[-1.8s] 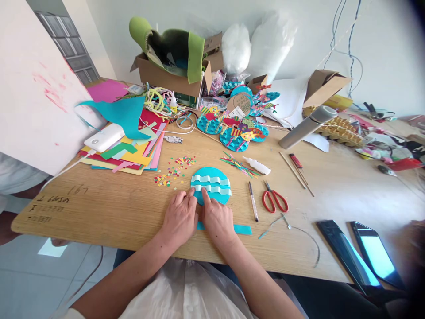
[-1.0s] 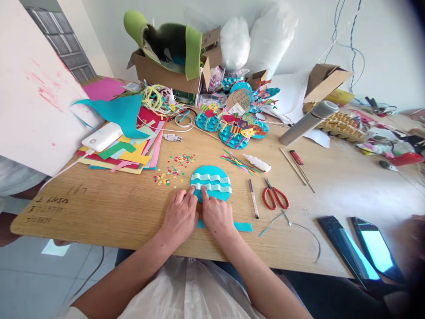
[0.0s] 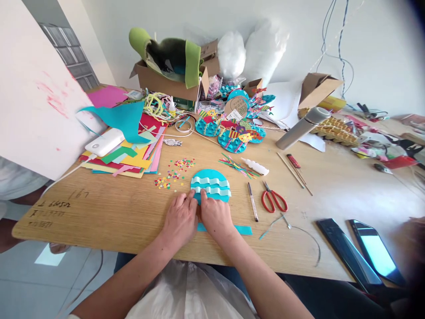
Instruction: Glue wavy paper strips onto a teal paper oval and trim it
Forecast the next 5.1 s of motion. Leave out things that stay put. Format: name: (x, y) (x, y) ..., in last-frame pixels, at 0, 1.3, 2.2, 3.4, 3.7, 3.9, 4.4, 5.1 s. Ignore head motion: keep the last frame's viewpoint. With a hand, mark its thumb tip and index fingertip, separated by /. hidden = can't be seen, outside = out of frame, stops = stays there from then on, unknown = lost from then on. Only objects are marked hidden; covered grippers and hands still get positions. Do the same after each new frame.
left hand: (192, 211)/(195, 208) (193, 211)/(195, 208) (193, 210)/(196, 208) (188, 207)/(196, 202) (188, 207)/(197, 199) stops
right hand: (205, 205)/(203, 190) (205, 203)/(202, 190) (205, 204)/(201, 191) (244, 205)/(236, 194) (239, 204)/(231, 194) (236, 204)/(229, 194) (233, 205)/(227, 193) (239, 200)/(231, 187)

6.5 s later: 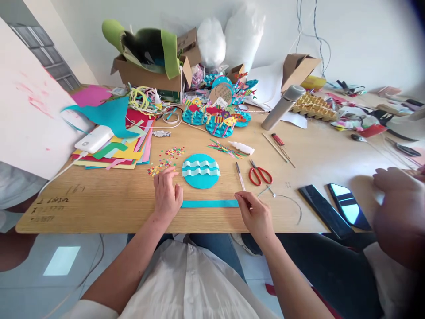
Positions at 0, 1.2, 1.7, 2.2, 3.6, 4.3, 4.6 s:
small white glue bottle: (243, 148) (248, 142) (240, 137) (242, 140) (222, 159) (218, 156) (221, 163)
left hand: (175, 185)/(180, 177) (183, 174)/(183, 166) unknown
right hand: (237, 198)/(235, 199) (248, 148)/(248, 144) (239, 143)/(241, 142) (247, 144)/(244, 146) (220, 153)/(224, 159) (212, 153)/(219, 157) (214, 164)/(222, 166)

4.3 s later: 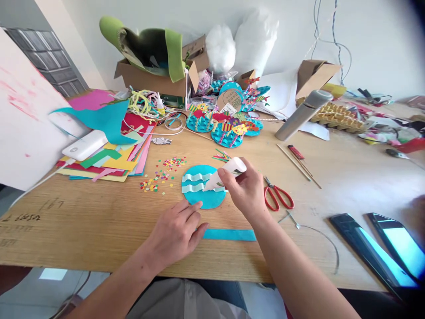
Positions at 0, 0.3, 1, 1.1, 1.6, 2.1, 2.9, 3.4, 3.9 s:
small white glue bottle: (226, 174) (229, 182) (227, 185) (226, 184) (230, 184) (213, 186) (209, 181) (206, 185) (201, 186)
left hand: (205, 224)/(200, 224) (209, 226)/(203, 226) (208, 225)/(204, 224) (208, 225)/(203, 224) (208, 225)/(204, 223) (207, 226)/(198, 223) (205, 224)/(196, 218) (203, 221)/(195, 215) (203, 220)/(195, 220)
right hand: (218, 170)/(226, 175) (220, 182)/(230, 185) (218, 184)/(229, 188) (218, 184)/(229, 188) (221, 183)/(232, 187) (205, 188)/(214, 189) (202, 179)/(212, 182) (197, 186)/(207, 186) (191, 190)/(201, 188)

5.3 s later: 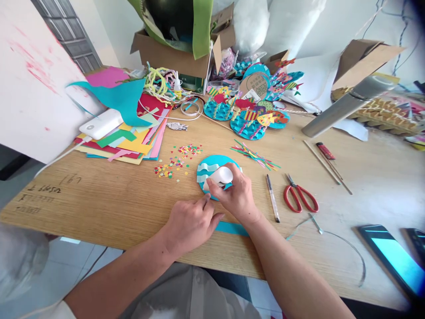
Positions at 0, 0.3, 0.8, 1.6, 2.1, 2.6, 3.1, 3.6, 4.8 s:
small white glue bottle: (220, 177) (220, 178) (220, 178) (220, 177) (222, 178) (221, 178) (233, 172) (273, 184) (266, 185)
left hand: (219, 212)/(209, 210) (219, 212)/(209, 210) (220, 213)/(209, 210) (219, 213)/(210, 208) (219, 212)/(210, 207) (218, 211)/(209, 210) (218, 211)/(210, 206) (223, 212)/(213, 208) (244, 224)/(235, 218)
right hand: (208, 180)/(220, 180) (208, 179)/(221, 179) (209, 179)/(221, 180) (210, 180)/(220, 179) (211, 179)/(223, 180) (210, 179)/(222, 181) (228, 168)/(236, 173) (267, 179)/(272, 184) (256, 182)/(268, 187)

